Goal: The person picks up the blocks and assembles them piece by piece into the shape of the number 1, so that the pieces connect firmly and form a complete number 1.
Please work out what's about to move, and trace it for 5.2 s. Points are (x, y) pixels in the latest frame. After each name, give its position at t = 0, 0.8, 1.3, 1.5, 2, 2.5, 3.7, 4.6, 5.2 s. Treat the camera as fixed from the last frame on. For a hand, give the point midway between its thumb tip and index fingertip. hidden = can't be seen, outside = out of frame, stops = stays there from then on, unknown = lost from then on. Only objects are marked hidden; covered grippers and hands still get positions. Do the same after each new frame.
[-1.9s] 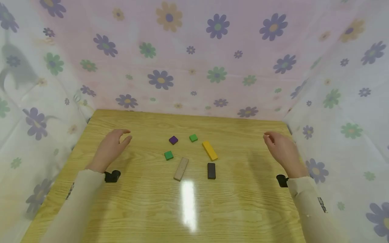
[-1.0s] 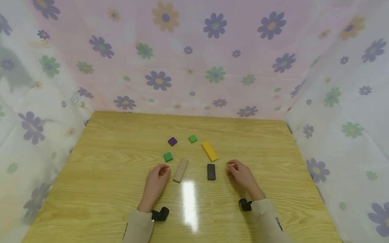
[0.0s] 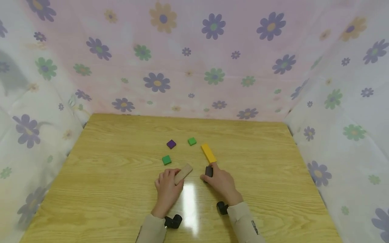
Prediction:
plain wooden long block: (183, 173) (187, 179) (188, 180) (188, 179) (189, 179) (191, 181) stops
black rectangular block: (209, 173) (204, 169) (198, 166) (196, 165) (193, 166) (193, 169) (193, 171) stops
left hand: (185, 176) (191, 180) (192, 180) (191, 178) (191, 180) (193, 182) stops
right hand: (209, 171) (207, 166) (201, 163) (199, 164) stops

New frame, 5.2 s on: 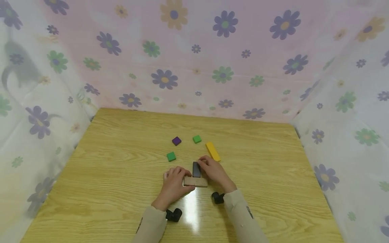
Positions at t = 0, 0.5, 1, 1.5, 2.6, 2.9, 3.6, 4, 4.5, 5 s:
yellow long block: (213, 151) (213, 151) (213, 151) (212, 152) (211, 151) (211, 151) (206, 152) (204, 152) (201, 151) (199, 150)
right hand: (202, 162) (211, 157) (219, 153) (217, 152) (216, 148) (215, 149) (209, 148) (207, 148) (204, 147) (201, 146)

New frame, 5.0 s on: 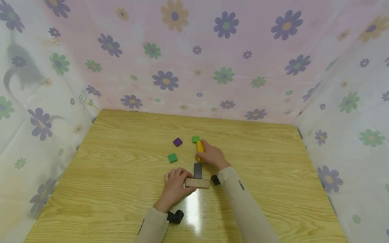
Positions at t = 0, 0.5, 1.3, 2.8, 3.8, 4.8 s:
right hand: (202, 147) (200, 147) (198, 148) (198, 151) (198, 149) (205, 138)

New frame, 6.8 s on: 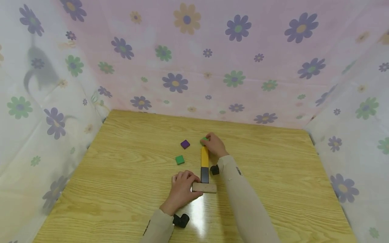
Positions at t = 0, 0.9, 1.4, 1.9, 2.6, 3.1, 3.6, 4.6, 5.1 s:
left hand: (205, 189) (205, 189) (205, 189) (205, 189) (205, 189) (206, 189) (205, 189) (200, 181) (185, 169)

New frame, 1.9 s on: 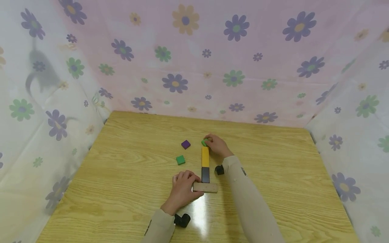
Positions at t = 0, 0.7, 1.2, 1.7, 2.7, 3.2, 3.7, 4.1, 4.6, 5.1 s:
left hand: (206, 189) (206, 189) (206, 189) (206, 189) (201, 180) (186, 169) (183, 160) (185, 155) (187, 147) (188, 143)

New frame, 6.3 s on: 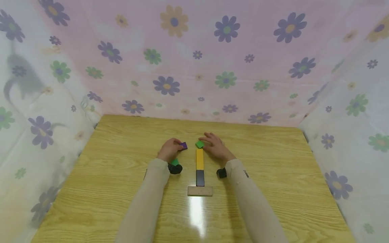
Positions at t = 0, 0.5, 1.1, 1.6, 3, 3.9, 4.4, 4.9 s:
purple square block: (183, 146) (186, 145) (189, 145) (193, 146) stops
left hand: (185, 145) (187, 145) (190, 145) (193, 146) stops

